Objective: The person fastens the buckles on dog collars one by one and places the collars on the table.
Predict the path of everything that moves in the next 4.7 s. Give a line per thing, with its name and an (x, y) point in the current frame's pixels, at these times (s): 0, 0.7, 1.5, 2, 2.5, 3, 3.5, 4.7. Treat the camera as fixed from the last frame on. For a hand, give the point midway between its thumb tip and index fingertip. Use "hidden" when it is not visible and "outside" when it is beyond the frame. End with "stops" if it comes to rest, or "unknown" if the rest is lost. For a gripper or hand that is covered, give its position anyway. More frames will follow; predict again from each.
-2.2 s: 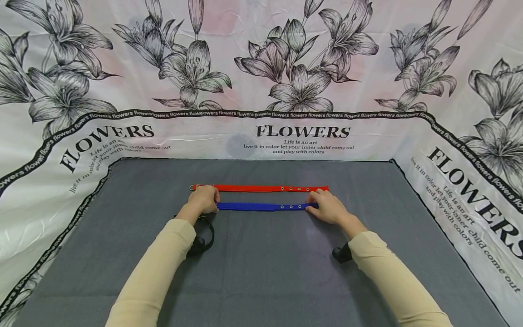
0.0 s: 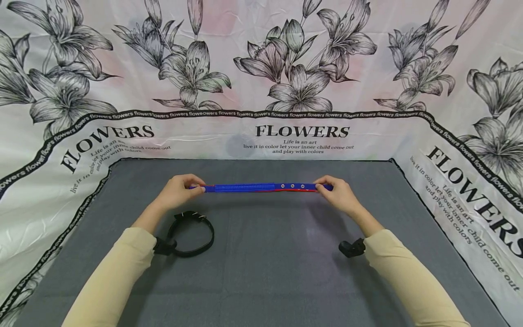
blue dog collar: (257, 188) (259, 191) (257, 211) (259, 219) (260, 222) (260, 223) (259, 223) (258, 228)
left hand: (210, 187) (211, 176) (228, 171) (240, 173) (255, 183) (261, 191) stops
right hand: (317, 186) (314, 178) (294, 179) (285, 181) (275, 190) (271, 193) (268, 194) (266, 194)

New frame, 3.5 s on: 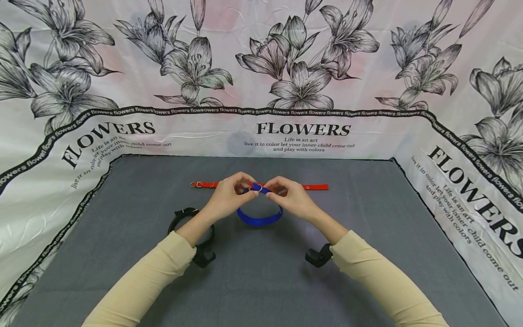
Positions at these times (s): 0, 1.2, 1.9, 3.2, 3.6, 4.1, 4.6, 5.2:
blue dog collar: (259, 221) (259, 226) (258, 223) (252, 226) (252, 222) (252, 220) (250, 222) (249, 224)

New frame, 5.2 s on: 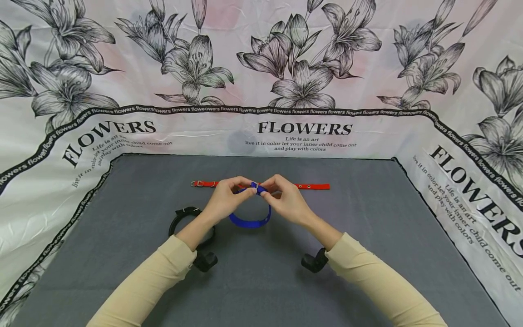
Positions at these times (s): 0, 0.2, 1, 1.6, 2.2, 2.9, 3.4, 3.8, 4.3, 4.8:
left hand: (261, 187) (261, 183) (252, 173) (257, 175) (254, 171) (254, 171) (259, 175) (259, 174) (263, 182) (265, 185)

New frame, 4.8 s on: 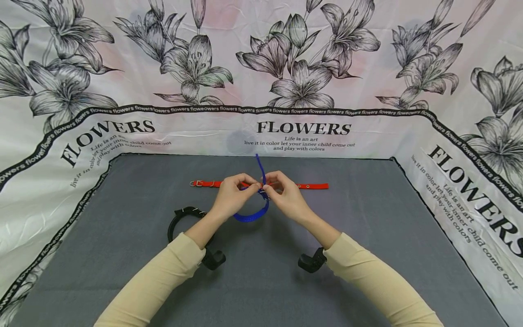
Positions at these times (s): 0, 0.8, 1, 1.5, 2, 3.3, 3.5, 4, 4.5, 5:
right hand: (268, 182) (266, 185) (268, 183) (269, 181) (270, 186) (270, 177) (270, 177) (271, 179) (274, 189) (272, 192)

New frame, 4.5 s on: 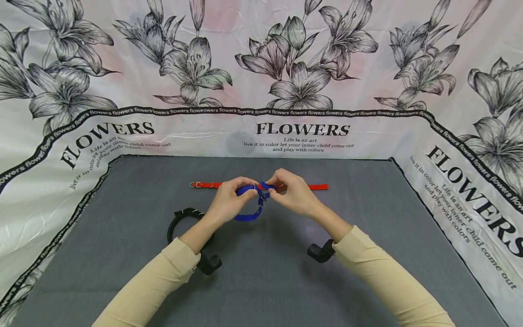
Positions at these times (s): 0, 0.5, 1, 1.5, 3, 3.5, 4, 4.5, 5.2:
blue dog collar: (248, 217) (248, 218) (249, 217) (250, 218) (251, 216) (252, 218) (253, 220) (253, 225) (251, 234)
left hand: (262, 187) (263, 189) (262, 189) (263, 189) (259, 183) (254, 182) (250, 185) (247, 194) (246, 207)
right hand: (273, 190) (271, 193) (268, 186) (269, 189) (267, 199) (269, 196) (269, 193) (267, 199) (266, 209)

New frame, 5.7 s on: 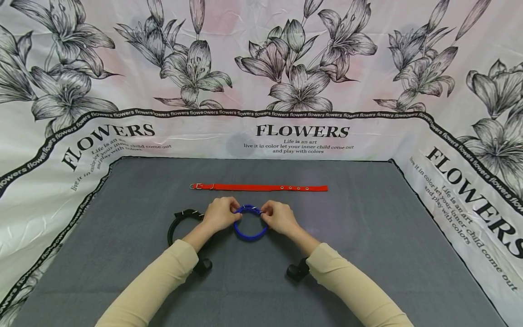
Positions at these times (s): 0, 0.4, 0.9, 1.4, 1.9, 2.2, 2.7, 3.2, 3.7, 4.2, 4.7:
left hand: (246, 211) (246, 212) (241, 204) (233, 189) (226, 183) (224, 184) (224, 188) (222, 193) (221, 192) (218, 186) (213, 182)
right hand: (266, 213) (266, 213) (271, 203) (284, 190) (294, 185) (297, 185) (299, 188) (300, 190) (299, 189) (300, 182) (305, 178)

